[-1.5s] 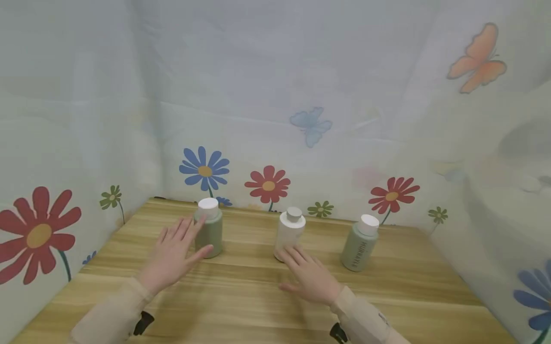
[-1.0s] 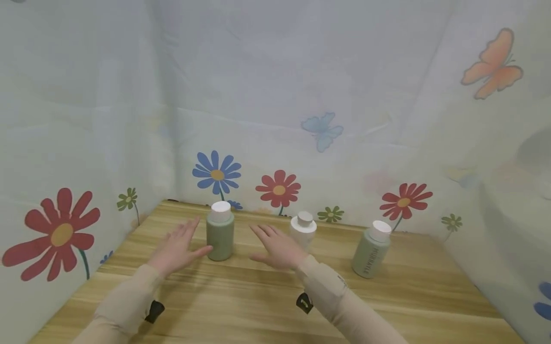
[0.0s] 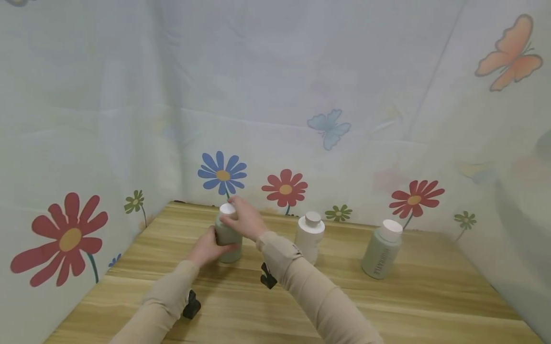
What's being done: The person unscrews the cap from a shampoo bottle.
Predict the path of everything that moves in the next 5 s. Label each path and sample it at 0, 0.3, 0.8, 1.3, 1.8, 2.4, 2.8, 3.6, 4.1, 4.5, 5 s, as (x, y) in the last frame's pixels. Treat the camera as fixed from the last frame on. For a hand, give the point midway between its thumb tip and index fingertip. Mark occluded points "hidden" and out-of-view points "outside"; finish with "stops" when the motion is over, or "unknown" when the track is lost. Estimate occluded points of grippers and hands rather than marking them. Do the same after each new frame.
green shampoo bottle: (228, 240) (228, 241) (228, 242) (246, 249) (265, 264) (272, 272) stops
white bottle cap: (227, 211) (227, 212) (233, 213) (254, 223) (277, 244) (291, 256) (292, 257) stops
left hand: (225, 235) (224, 236) (225, 236) (244, 247) (259, 269) (266, 277) stops
right hand: (221, 208) (219, 211) (223, 212) (243, 220) (265, 242) (279, 254) (280, 255) (281, 252) (284, 260) stops

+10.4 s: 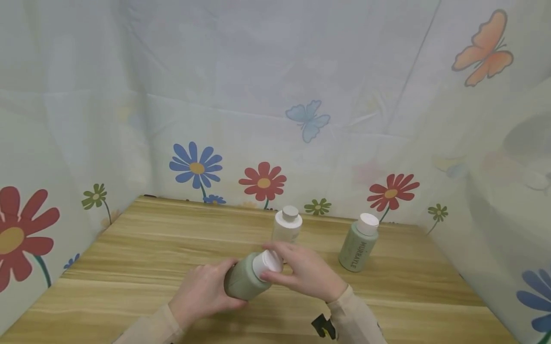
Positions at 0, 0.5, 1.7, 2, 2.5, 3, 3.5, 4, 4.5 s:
green shampoo bottle: (246, 277) (246, 279) (247, 279) (247, 279) (248, 281) (249, 281) (243, 272) (193, 265) (161, 273)
white bottle cap: (268, 264) (268, 267) (270, 269) (270, 267) (270, 270) (274, 272) (277, 256) (239, 266) (206, 284)
left hand: (239, 281) (240, 281) (241, 281) (241, 282) (241, 284) (242, 284) (236, 277) (193, 262) (163, 264)
right hand: (256, 259) (260, 267) (262, 270) (256, 264) (259, 266) (267, 271) (264, 254) (233, 259) (199, 280)

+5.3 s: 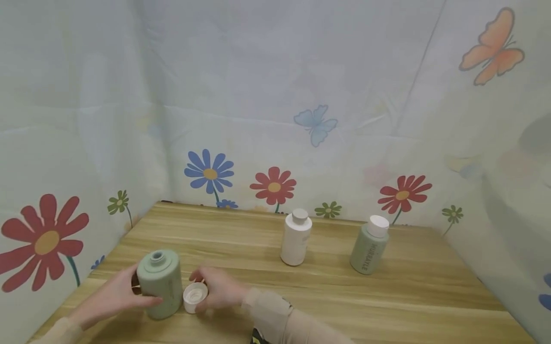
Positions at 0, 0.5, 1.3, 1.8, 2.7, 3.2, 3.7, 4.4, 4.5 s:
white shampoo bottle: (295, 241) (295, 241) (295, 241) (295, 241) (288, 234) (288, 235) (279, 252) (275, 266) (274, 266)
grey bottle cap: (300, 216) (300, 216) (300, 216) (300, 216) (299, 217) (304, 218) (301, 235) (300, 246) (300, 247)
left hand: (161, 276) (155, 278) (227, 219) (275, 233) (294, 234) (294, 238) (286, 256) (282, 268) (281, 267)
right hand: (192, 291) (191, 289) (262, 247) (299, 212) (290, 214) (294, 216) (290, 232) (290, 246) (289, 246)

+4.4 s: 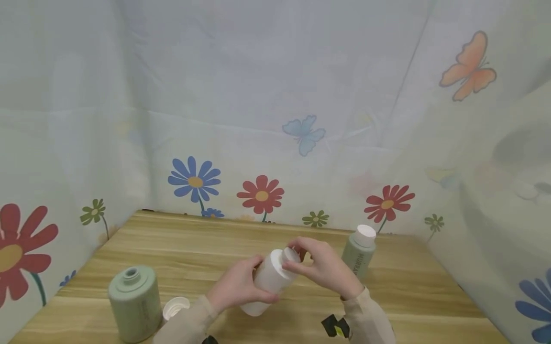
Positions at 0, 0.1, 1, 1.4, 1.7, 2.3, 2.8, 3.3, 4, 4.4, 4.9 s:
grey bottle cap: (290, 257) (290, 257) (288, 262) (290, 262) (290, 262) (290, 269) (291, 264) (292, 270) stops
right hand: (278, 256) (278, 256) (277, 263) (277, 259) (279, 262) (279, 271) (279, 262) (282, 270) stops

